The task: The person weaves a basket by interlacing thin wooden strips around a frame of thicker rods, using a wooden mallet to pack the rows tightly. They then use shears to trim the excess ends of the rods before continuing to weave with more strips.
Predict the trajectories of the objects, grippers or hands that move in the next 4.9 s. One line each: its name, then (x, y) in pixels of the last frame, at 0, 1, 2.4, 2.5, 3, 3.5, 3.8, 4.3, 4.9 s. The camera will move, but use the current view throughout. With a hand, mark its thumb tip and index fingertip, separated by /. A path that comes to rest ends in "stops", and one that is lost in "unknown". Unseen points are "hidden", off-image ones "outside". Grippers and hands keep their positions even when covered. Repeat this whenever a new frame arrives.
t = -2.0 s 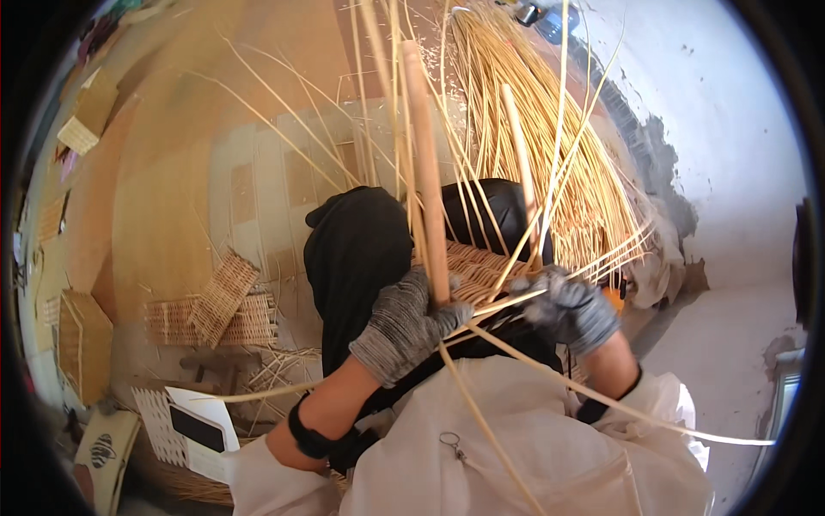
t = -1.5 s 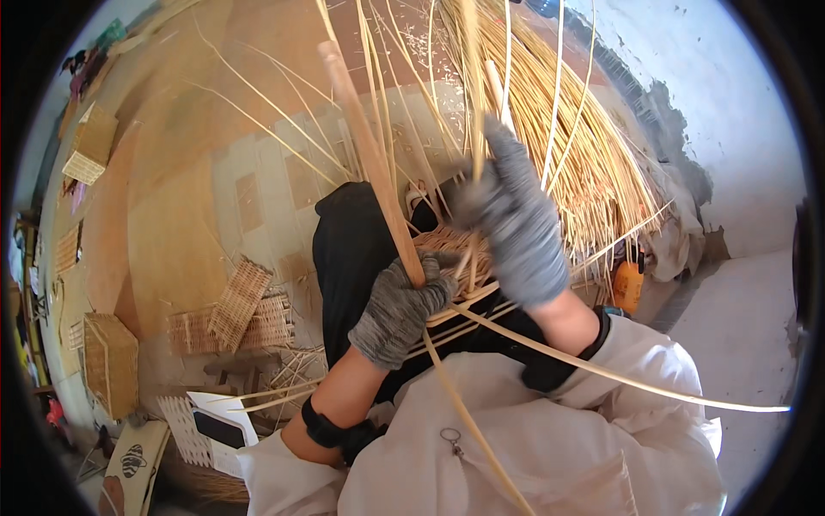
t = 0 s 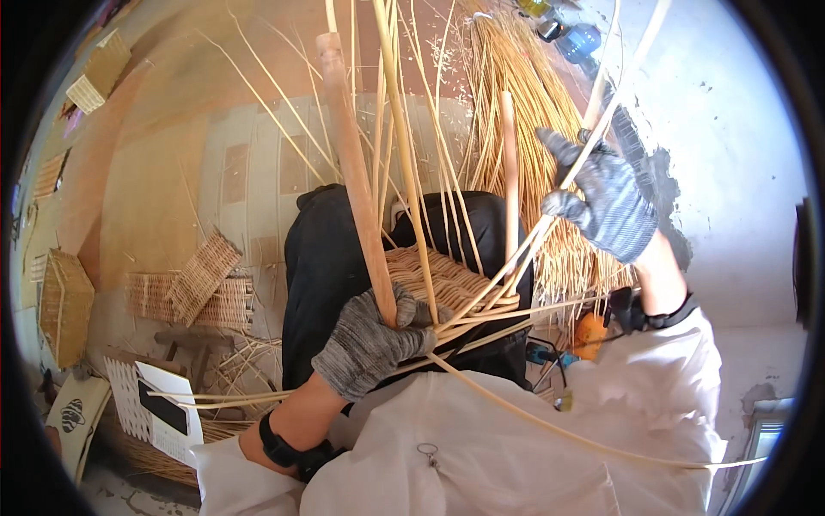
unfinished wicker basket with upright rods: (436, 284) (435, 280) (412, 266) (413, 268) (411, 266) (399, 247) (400, 252) (396, 257) (375, 254)
left hand: (436, 341)/(402, 323) (433, 297)/(406, 301) (325, 254)/(360, 254) (320, 260)/(359, 258) (346, 288)/(329, 268) (425, 277)/(415, 257) (424, 269)/(412, 253) (429, 281)/(401, 245) (432, 287)/(413, 258)
right hand: (557, 214)/(559, 157) (466, 278)/(465, 273) (419, 353)/(486, 258) (419, 355)/(469, 290) (482, 267)/(496, 263) (538, 229)/(549, 223) (449, 149)/(470, 88) (424, 242)/(440, 227) (427, 246)/(453, 240)

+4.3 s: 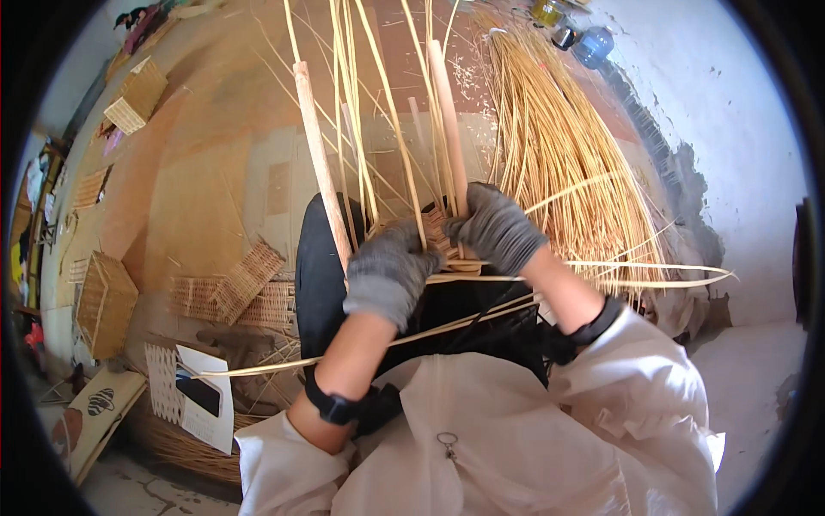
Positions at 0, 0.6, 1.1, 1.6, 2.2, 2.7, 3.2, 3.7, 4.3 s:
unfinished wicker basket with upright rods: (419, 243) (401, 242) (402, 239) (408, 246) (415, 239) (423, 240) (423, 240) (425, 243) (437, 235)
left hand: (446, 259)/(421, 229) (453, 272)/(436, 246) (455, 270)/(437, 241) (403, 169)/(377, 166) (349, 186)/(363, 190) (368, 279)/(380, 249) (374, 279)/(380, 249) (382, 269)/(374, 230) (433, 260)/(374, 208)
right hand: (444, 230)/(460, 218) (445, 231)/(470, 229) (456, 240)/(476, 247) (446, 276)/(479, 257) (456, 270)/(486, 251) (471, 268)/(502, 253) (473, 265)/(502, 248) (478, 264)/(505, 248) (356, 125)/(390, 149)

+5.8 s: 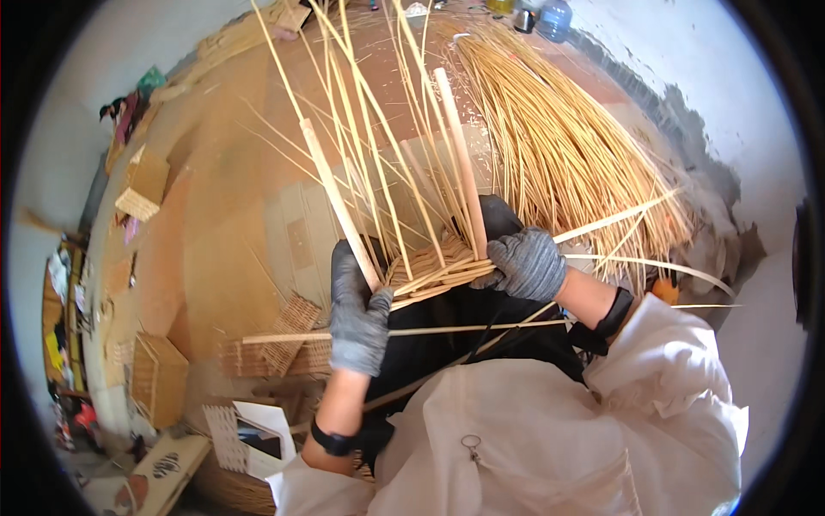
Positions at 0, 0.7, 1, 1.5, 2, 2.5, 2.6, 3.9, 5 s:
unfinished wicker basket with upright rods: (433, 264) (422, 268) (424, 270) (418, 272) (441, 299) (430, 277) (440, 274) (441, 280) (433, 274)
left hand: (380, 280)/(361, 254) (474, 236)/(459, 246) (472, 239)/(452, 256) (492, 260)/(453, 260) (432, 348)/(418, 335) (406, 314)/(394, 297) (405, 314)/(394, 298) (412, 294)/(394, 298) (413, 311)/(391, 308)
right hand: (478, 283)/(499, 257) (489, 278)/(492, 258) (502, 270)/(494, 260) (500, 253)/(495, 250) (507, 274)/(488, 251) (480, 289)/(469, 260) (471, 303)/(463, 271) (423, 283)/(441, 270) (410, 209)/(387, 171)

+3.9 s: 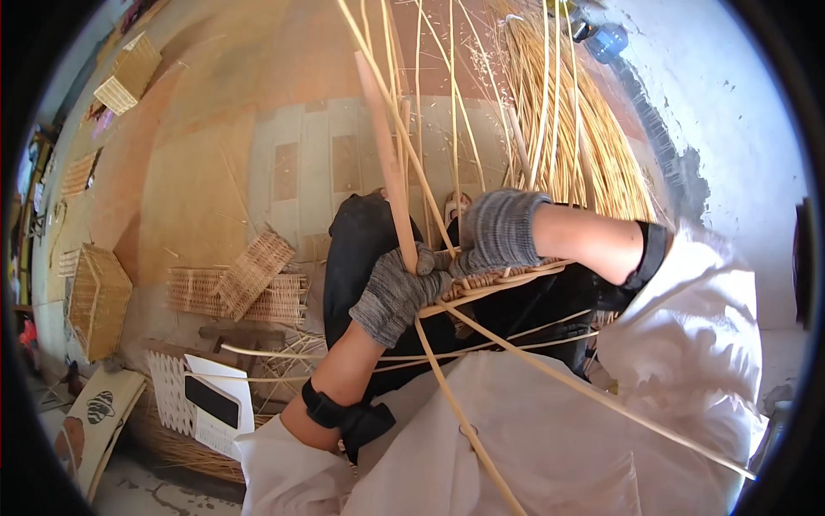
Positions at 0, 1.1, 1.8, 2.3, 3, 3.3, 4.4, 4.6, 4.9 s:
left hand: (447, 275)/(425, 274) (454, 298)/(428, 289) (440, 277)/(409, 270) (427, 259)/(414, 281) (365, 250)/(364, 222) (363, 262)/(381, 251) (454, 273)/(432, 252) (468, 271)/(437, 244) (512, 244)/(488, 257)
right hand: (463, 266)/(480, 255) (482, 182)/(471, 129) (483, 260)/(483, 250) (489, 306)/(493, 289) (465, 329)/(500, 255) (546, 258)/(556, 253) (494, 285)/(496, 232) (493, 294)/(496, 259) (505, 290)/(506, 261)

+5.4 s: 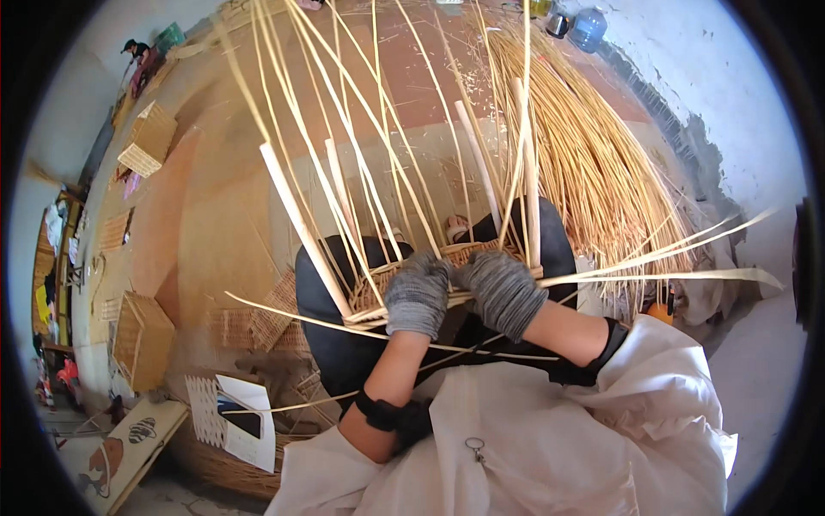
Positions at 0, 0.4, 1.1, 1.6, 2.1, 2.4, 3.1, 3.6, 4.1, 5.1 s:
unfinished wicker basket with upright rods: (441, 277) (444, 276) (441, 277) (436, 274) (442, 270) (448, 295) (443, 266) (444, 273) (442, 274) (436, 271)
left hand: (439, 264)/(430, 255) (449, 277)/(443, 230) (468, 291)/(455, 248) (460, 285)/(447, 246) (450, 285)/(458, 258) (465, 325)/(476, 299) (460, 203)/(473, 211) (470, 248)/(459, 240) (498, 277)/(490, 262) (522, 282)/(507, 245)
right hand: (471, 291)/(463, 274) (540, 275)/(521, 282) (480, 205)/(472, 187) (491, 288)/(489, 249) (482, 283)/(492, 255) (493, 324)/(505, 297) (484, 292)/(489, 257) (479, 296)/(492, 270) (582, 261)/(570, 259) (512, 222)/(511, 217)

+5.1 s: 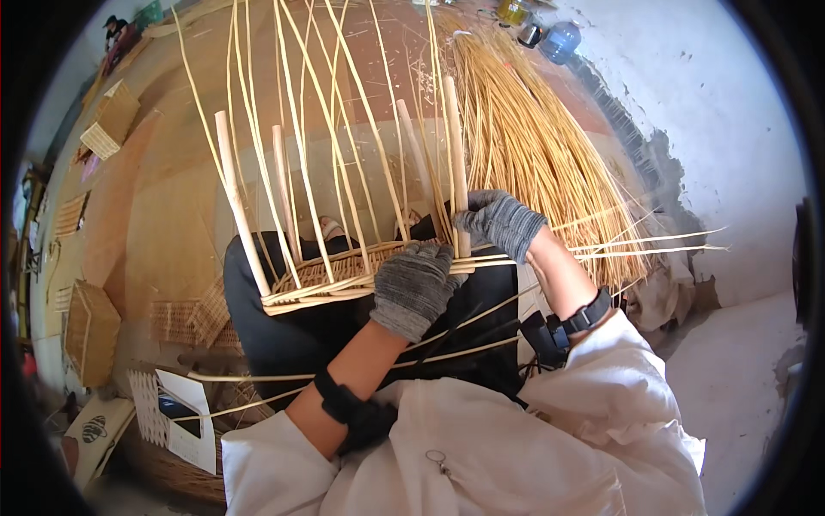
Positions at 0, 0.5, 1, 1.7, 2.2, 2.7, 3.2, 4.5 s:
unfinished wicker basket with upright rods: (369, 268) (365, 270) (361, 272) (360, 273) (358, 269) (362, 274) (362, 273) (411, 266)
left hand: (459, 283)/(445, 244) (467, 285)/(444, 253) (450, 286)/(436, 234) (411, 290)/(418, 253) (365, 292)/(354, 239) (457, 288)/(442, 255) (471, 266)/(443, 234) (380, 240)/(397, 251)
right hand: (451, 220)/(452, 216) (449, 230)/(445, 222) (450, 222)/(463, 220) (360, 180)/(354, 169) (419, 152)/(430, 148) (446, 213)/(452, 217) (442, 222)/(442, 220) (489, 327)/(482, 290)

